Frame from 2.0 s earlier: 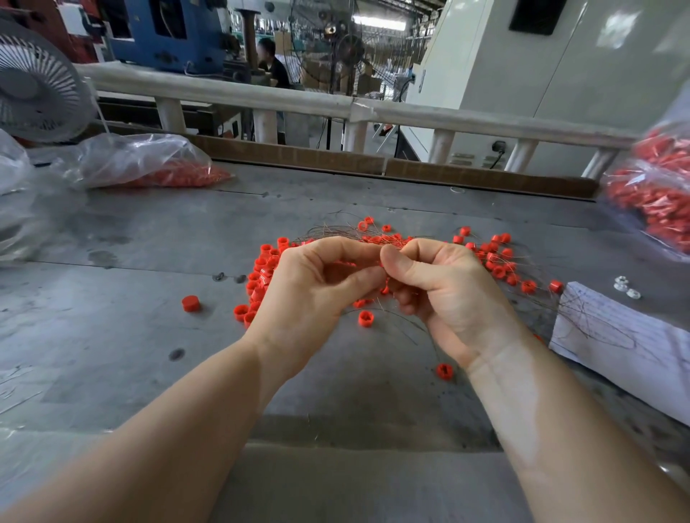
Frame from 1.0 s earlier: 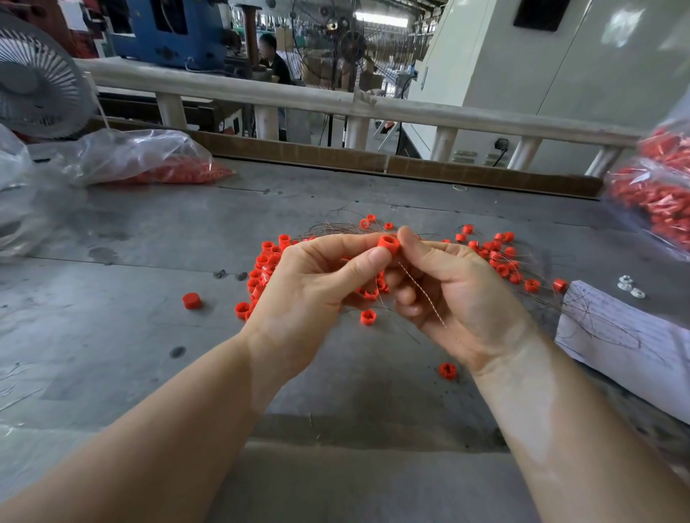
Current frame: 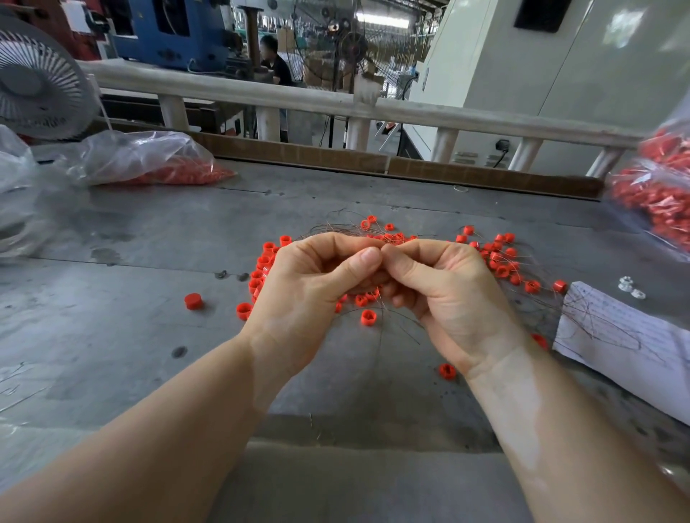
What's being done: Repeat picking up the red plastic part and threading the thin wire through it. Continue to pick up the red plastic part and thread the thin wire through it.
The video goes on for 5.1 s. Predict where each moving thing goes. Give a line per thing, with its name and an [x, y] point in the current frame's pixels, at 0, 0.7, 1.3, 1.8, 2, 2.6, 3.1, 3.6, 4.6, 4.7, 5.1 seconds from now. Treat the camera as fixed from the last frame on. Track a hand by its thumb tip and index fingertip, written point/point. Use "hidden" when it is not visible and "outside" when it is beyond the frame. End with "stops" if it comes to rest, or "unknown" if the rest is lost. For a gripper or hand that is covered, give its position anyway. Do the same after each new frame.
red plastic cap: [381, 251] [346, 242] hidden hidden hidden hidden hidden hidden hidden hidden hidden
thin twisted wire: [395, 274] [381, 265] hidden hidden hidden hidden hidden hidden hidden hidden hidden
red plastic cap: hidden hidden hidden hidden hidden [335, 281] [351, 256] [344, 248] [343, 241] [343, 241] [355, 248]
thin twisted wire: hidden hidden hidden hidden hidden hidden hidden [354, 308] [390, 253] [390, 253] [389, 270]
left hand: [381, 256]/[391, 255] [342, 236]/[352, 234] [347, 254]/[358, 252] [331, 273]/[337, 272] [339, 284]/[342, 276] [342, 281]/[346, 267] [350, 258]/[355, 249] [334, 247]/[345, 235] [339, 244]/[353, 229] [341, 236]/[352, 233] [355, 247]/[363, 243]
right hand: [381, 255]/[370, 268] [376, 257]/[382, 266] [535, 242]/[528, 252] [448, 247]/[443, 237] [381, 289]/[369, 284] [365, 298]/[356, 293] [366, 280]/[366, 268] [351, 305]/[347, 303] [387, 249]/[380, 248] [386, 250]/[378, 249] [381, 258]/[372, 253]

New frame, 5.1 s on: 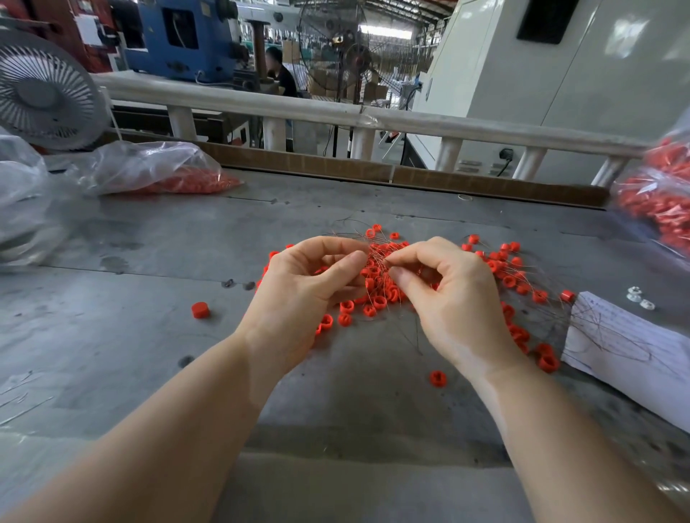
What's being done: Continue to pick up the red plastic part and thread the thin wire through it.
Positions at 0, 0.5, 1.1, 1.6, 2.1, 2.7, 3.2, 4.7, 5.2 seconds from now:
thin twisted wire: [397, 280] [397, 291] [399, 285] [391, 263] [393, 254] [394, 253] [396, 253] [389, 260] [389, 262]
left hand: [363, 257]/[371, 253] [373, 265]/[379, 266] [362, 264]/[374, 254] [364, 262]/[379, 249] [363, 264]/[381, 245] [365, 262]/[384, 246] [366, 262]/[383, 244] stops
right hand: [389, 268]/[380, 263] [379, 272]/[376, 273] [386, 260]/[384, 266] [387, 256]/[384, 261] [401, 252]/[383, 247] [402, 252]/[387, 248] [402, 251]/[387, 247] [381, 258]/[379, 256] [384, 261]/[379, 256]

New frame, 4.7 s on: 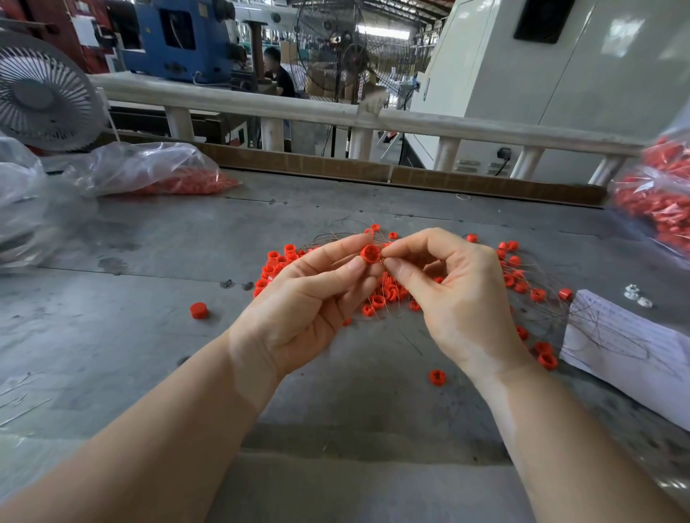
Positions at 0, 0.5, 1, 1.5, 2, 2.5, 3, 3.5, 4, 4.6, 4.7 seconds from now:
thin twisted wire: [388, 259] [388, 261] [387, 256] [387, 258] [386, 265] [384, 282] [378, 294] [389, 280] [393, 280] [394, 288] [394, 288]
left hand: [364, 269]/[379, 243] [360, 261]/[378, 244] [357, 259]/[374, 236] [358, 259]/[375, 234] [360, 257]/[380, 228] [358, 257]/[379, 232] [356, 259]/[378, 240] [359, 260]/[374, 237] [359, 263]/[379, 241] stops
right hand: [380, 257]/[378, 254] [383, 260]/[378, 255] [384, 255]/[374, 247] [379, 259]/[381, 254] [385, 267]/[387, 253] [381, 278]/[377, 262] [367, 285]/[370, 273] [372, 271]/[375, 263] [374, 274]/[375, 268] [379, 271]/[374, 263] [382, 270]/[376, 264]

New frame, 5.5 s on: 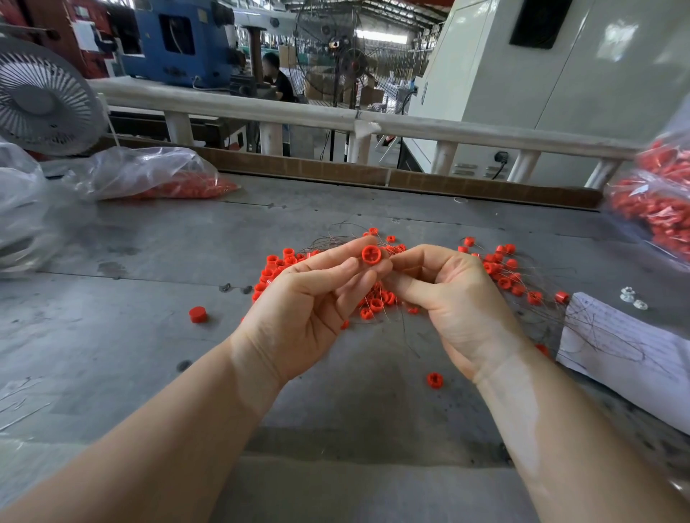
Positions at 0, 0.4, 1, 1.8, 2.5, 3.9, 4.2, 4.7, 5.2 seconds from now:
thin twisted wire: [396, 289] [394, 279] [396, 273] [403, 281] [393, 275] [393, 291] [391, 291] [387, 293] [381, 300]
right hand: [381, 273]/[377, 267] [382, 272]/[379, 263] [381, 268]/[384, 263] [380, 269]/[384, 269] [378, 268]/[381, 265] [385, 283]/[380, 273] [385, 290]/[388, 280] [384, 290]/[385, 285] [365, 292]/[375, 290]

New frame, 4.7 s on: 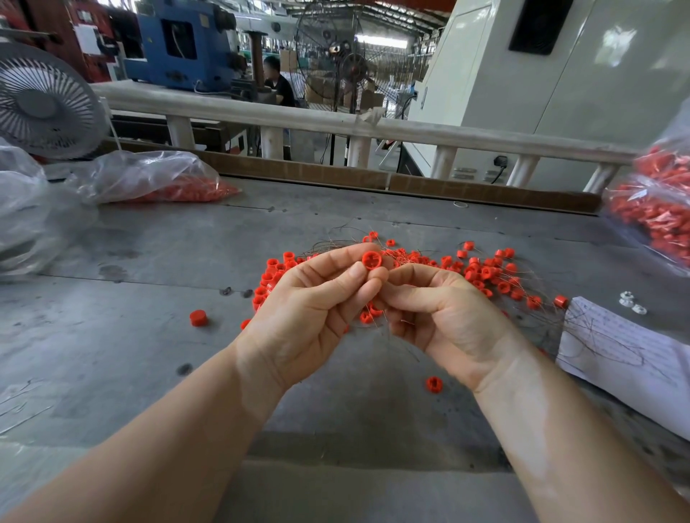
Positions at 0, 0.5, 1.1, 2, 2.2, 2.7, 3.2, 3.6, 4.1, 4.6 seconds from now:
red plastic cap: [371, 260] [365, 257] [366, 259] [372, 266] [372, 269] [370, 270] [370, 278] stops
left hand: [363, 271]/[384, 251] [358, 270]/[376, 245] [363, 271]/[379, 250] [368, 277]/[384, 259] [367, 279]/[383, 262] [365, 280]/[381, 265] [363, 285]/[375, 269] [361, 287]/[373, 269] stops
right hand: [380, 295]/[381, 290] [362, 296]/[371, 294] [377, 271]/[374, 260] [377, 278]/[381, 269] [376, 279]/[381, 271] [375, 279]/[379, 274] [374, 285]/[378, 282] stops

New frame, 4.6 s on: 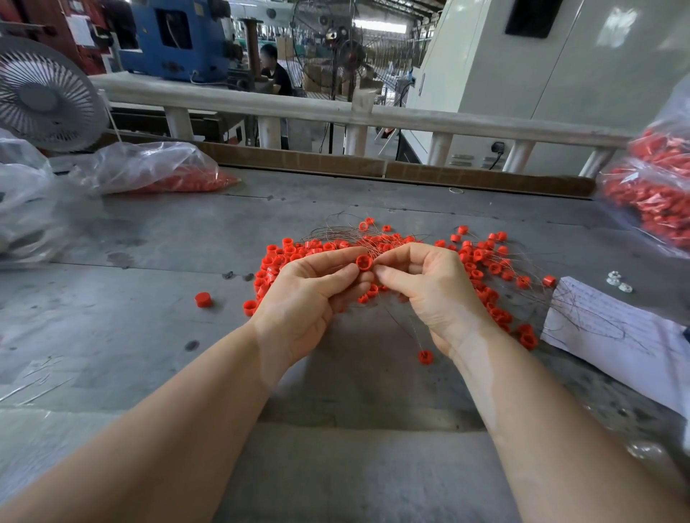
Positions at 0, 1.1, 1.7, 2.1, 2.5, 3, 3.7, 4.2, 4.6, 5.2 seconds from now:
red plastic cap: [364, 262] [357, 249] [354, 247] [358, 251] [365, 253] [365, 254] [361, 249] [363, 251] [356, 249] [353, 253]
thin twisted wire: [383, 287] [376, 284] [378, 281] [380, 274] [383, 270] [383, 270] [378, 280] [381, 289] [378, 277] hidden
left hand: [355, 271]/[368, 254] [354, 260]/[368, 243] [350, 258]/[361, 242] [353, 259]/[364, 244] [358, 267]/[372, 246] [360, 269]/[373, 246] [355, 265]/[369, 241] [358, 264]/[372, 242] [353, 262]/[365, 244] [348, 260]/[357, 245]
right hand: [369, 267]/[371, 264] [362, 267]/[371, 271] [366, 270]/[374, 267] [369, 263]/[364, 254] [371, 262]/[376, 260] [370, 262]/[375, 260] [368, 272]/[373, 265] [364, 282]/[372, 273] [371, 282]/[373, 275] [379, 289]/[362, 282]

